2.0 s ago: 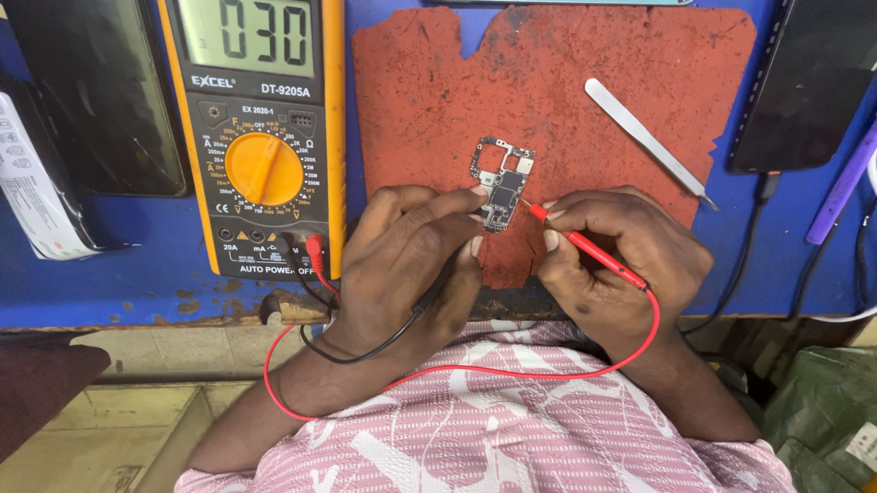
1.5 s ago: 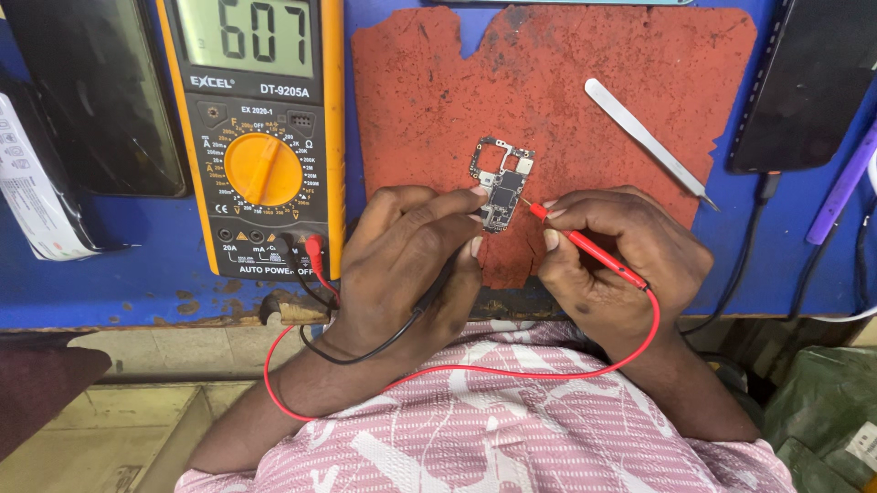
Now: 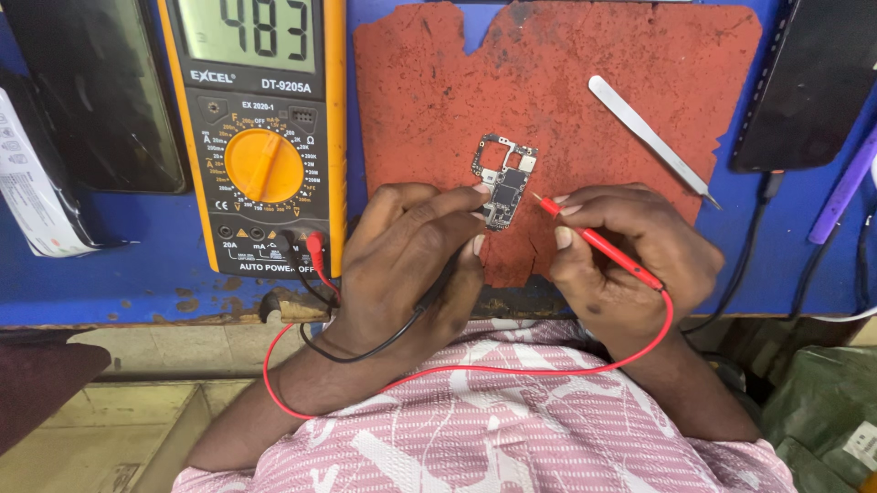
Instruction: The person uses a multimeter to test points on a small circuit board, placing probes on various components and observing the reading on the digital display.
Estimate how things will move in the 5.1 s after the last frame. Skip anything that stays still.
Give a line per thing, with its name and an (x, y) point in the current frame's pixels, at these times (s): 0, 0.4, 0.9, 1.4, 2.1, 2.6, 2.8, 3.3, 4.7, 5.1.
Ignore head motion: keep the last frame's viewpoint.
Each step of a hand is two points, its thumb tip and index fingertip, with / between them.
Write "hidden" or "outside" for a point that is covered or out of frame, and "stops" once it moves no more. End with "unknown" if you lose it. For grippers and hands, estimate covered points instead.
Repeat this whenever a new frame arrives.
red multimeter probe: (599, 242) (597, 244) (583, 280) (520, 302) (455, 270) stops
black multimeter probe: (444, 274) (445, 274) (504, 290) (517, 284) (585, 240) (576, 243) stops
left hand: (470, 245)/(475, 220) (471, 242)/(476, 221) (509, 273)/(504, 258) (481, 271)/(482, 255) (486, 240)/(469, 227) (479, 242)/(480, 217) (479, 244)/(478, 222) stops
right hand: (549, 212)/(572, 204) (556, 214)/(575, 213) (554, 243)/(562, 221) (521, 283)/(524, 254) (545, 210)/(565, 209) (531, 222)/(560, 207) stops

